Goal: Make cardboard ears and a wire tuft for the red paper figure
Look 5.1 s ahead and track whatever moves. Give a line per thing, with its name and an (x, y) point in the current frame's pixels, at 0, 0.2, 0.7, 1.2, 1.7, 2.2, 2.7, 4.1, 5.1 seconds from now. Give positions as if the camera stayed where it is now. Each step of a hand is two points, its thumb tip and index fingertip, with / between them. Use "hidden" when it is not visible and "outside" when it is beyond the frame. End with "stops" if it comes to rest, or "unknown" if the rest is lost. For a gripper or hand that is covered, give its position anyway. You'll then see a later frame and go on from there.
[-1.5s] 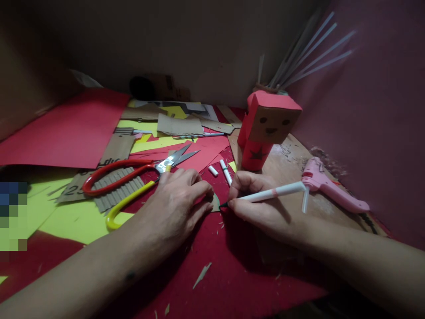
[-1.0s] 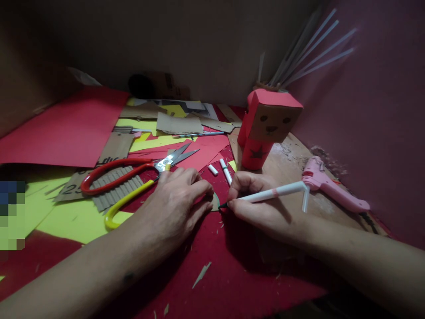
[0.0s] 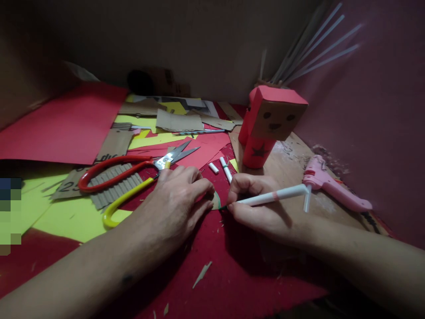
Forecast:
white marker with green tip: (265, 198) (265, 192) (265, 192) (265, 191) (264, 190) (264, 189) (265, 189) (268, 189) (263, 190)
right hand: (231, 210)/(233, 209) (232, 203)/(233, 200) (232, 201)/(233, 202) (231, 201)/(232, 199) (231, 199)/(232, 197) (231, 200)/(232, 198) (232, 203)/(235, 201) (232, 200)/(236, 198) (229, 197)/(231, 196)

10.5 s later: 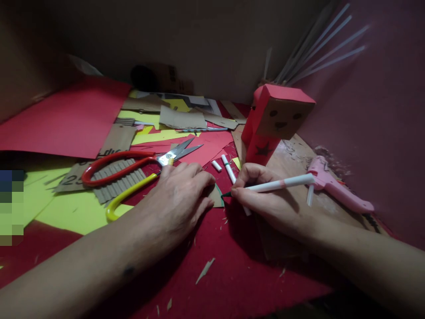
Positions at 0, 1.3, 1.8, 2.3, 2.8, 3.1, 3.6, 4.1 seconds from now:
white marker with green tip: (268, 186) (268, 185) (268, 187) (267, 183) (273, 181) (271, 172) (273, 175) (271, 192)
right hand: (235, 194)/(238, 194) (234, 193)/(238, 192) (233, 192)/(237, 192) (232, 189)/(238, 190) (233, 175)/(239, 178) (237, 178)/(243, 176) (236, 181)/(242, 180) (240, 203)/(243, 202)

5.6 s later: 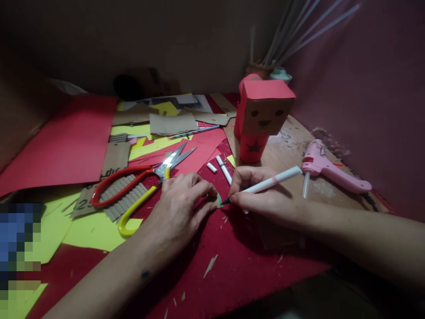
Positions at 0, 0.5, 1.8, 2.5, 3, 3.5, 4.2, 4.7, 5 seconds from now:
white marker with green tip: (262, 186) (257, 166) (249, 180) (246, 185) stops
pointed cardboard ear with green edge: (218, 201) (214, 196) (212, 197) stops
left hand: (215, 200)/(215, 203) (220, 219)/(222, 211) (215, 232)/(220, 206) (217, 228)/(221, 203) stops
right hand: (234, 201)/(235, 199) (235, 180)/(237, 180) (219, 186)/(223, 187) (217, 188)/(221, 188) (218, 185)/(221, 187) (219, 186)/(221, 187) (219, 186)/(222, 189) (217, 190)/(222, 191) (219, 187)/(223, 189)

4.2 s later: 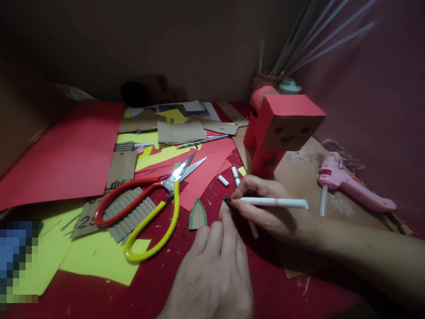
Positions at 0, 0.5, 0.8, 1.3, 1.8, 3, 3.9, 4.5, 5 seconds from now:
white marker with green tip: (266, 202) (266, 204) (267, 203) (267, 207) (268, 208) (269, 205) (271, 205) (269, 209) (270, 211)
left hand: (236, 249)/(237, 221) (237, 250)/(236, 222) (236, 249)/(237, 221) (235, 254)/(237, 227) (238, 253)/(241, 225) (236, 255)/(239, 226) stops
right hand: (236, 202)/(239, 206) (234, 207)/(239, 208) (236, 203)/(240, 206) (234, 211)/(238, 214) (236, 214)/(238, 214) (235, 211)/(238, 212) (235, 205)/(239, 206) (235, 209)/(238, 212) (235, 212)/(237, 213)

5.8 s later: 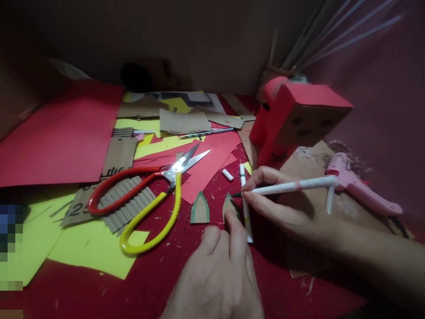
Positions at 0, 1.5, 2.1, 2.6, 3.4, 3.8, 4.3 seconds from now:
white marker with green tip: (284, 188) (280, 188) (277, 190) (283, 183) (273, 196) stops
right hand: (244, 193)/(247, 196) (242, 194)/(245, 199) (240, 196)/(243, 199) (244, 189)/(251, 196) (236, 207)/(239, 208) (235, 207)/(239, 210) (238, 202)/(239, 203)

